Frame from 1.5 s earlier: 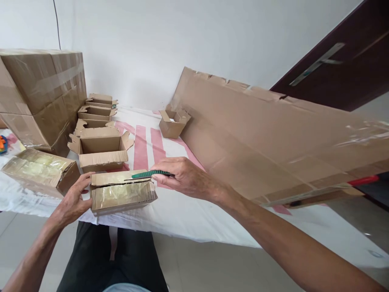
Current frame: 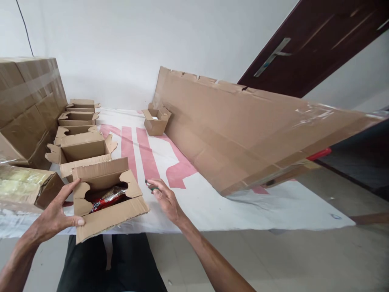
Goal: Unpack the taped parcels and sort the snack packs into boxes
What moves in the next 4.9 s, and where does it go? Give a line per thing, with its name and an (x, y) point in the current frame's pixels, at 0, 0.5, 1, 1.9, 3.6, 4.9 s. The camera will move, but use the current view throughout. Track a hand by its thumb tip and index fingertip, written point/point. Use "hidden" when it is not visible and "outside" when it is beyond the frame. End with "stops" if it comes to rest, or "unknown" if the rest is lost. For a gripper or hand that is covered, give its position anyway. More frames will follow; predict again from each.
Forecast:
green utility knife: (154, 189) (164, 207) stops
open empty cardboard box: (84, 154) (84, 154) (84, 154) (84, 154) hidden (77, 135)
right hand: (153, 190)/(146, 183) (133, 206)/(133, 187) (132, 194)/(123, 189) (141, 187)/(144, 193) (129, 196)/(126, 198) (129, 199)/(127, 198)

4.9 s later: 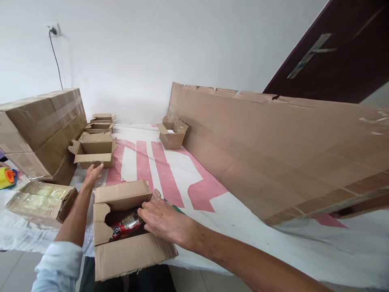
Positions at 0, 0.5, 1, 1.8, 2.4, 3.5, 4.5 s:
small taped cardboard parcel: (129, 230) (130, 229) (130, 228) (136, 230) (135, 236) stops
red snack pack: (127, 225) (128, 227) (126, 222) (130, 200) (115, 186) (127, 184) (125, 158)
left hand: (102, 163)/(100, 162) (114, 224)/(112, 196) (116, 230)/(109, 194) (116, 226)/(112, 197) (117, 190)/(120, 177) (117, 165)/(119, 171) (120, 173)/(119, 162)
right hand: (147, 221)/(144, 220) (149, 219)/(146, 221) (143, 206)/(146, 214) (149, 175)/(155, 181) (141, 179)/(142, 182) (140, 166)/(147, 170) (132, 165)/(130, 160)

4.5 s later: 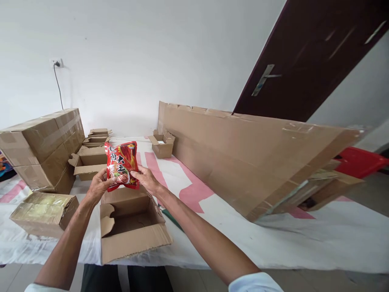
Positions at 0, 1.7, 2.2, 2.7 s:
red snack pack: (122, 165) (99, 185) (101, 175) (100, 175)
left hand: (118, 179)/(117, 170) (89, 187)/(91, 185) (94, 177)/(95, 172) (96, 179)/(96, 173)
right hand: (128, 172)/(126, 168) (146, 202)/(145, 204) unknown

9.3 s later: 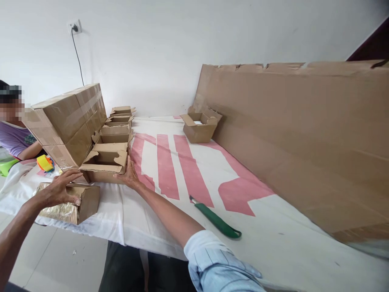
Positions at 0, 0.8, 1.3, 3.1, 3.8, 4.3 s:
small parcel with yellowish tape: (69, 203) (75, 192) (131, 207) (137, 206) (134, 202) (141, 207)
green utility knife: (216, 219) (216, 219) (216, 219) (203, 209) (211, 213) (166, 207)
left hand: (82, 200)/(84, 175) (81, 202)/(91, 176) (144, 198)/(139, 181) (111, 206)/(116, 194) (116, 202)/(115, 195) (117, 213)/(119, 200)

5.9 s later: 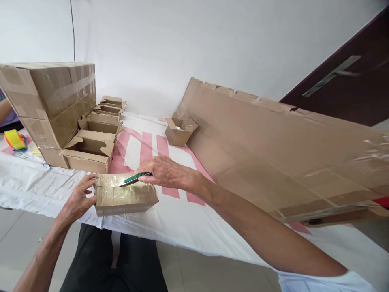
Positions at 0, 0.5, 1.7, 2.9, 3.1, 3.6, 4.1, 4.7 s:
green utility knife: (136, 178) (136, 179) (140, 177) (132, 177) (132, 177) (132, 177) (150, 180) (152, 178)
left hand: (97, 195)/(103, 185) (101, 193)/(106, 185) (102, 197)/(109, 185) (102, 198)/(112, 186) (102, 197)/(112, 186) (101, 197)/(112, 185) (105, 198)/(115, 187) (103, 201)/(116, 186)
right hand: (137, 176)/(140, 183) (141, 177)/(144, 184) (145, 177)/(138, 180) (136, 177)/(133, 182) (136, 177)/(133, 182) (136, 176)/(137, 180) (155, 180)/(152, 182) (157, 178)/(149, 180)

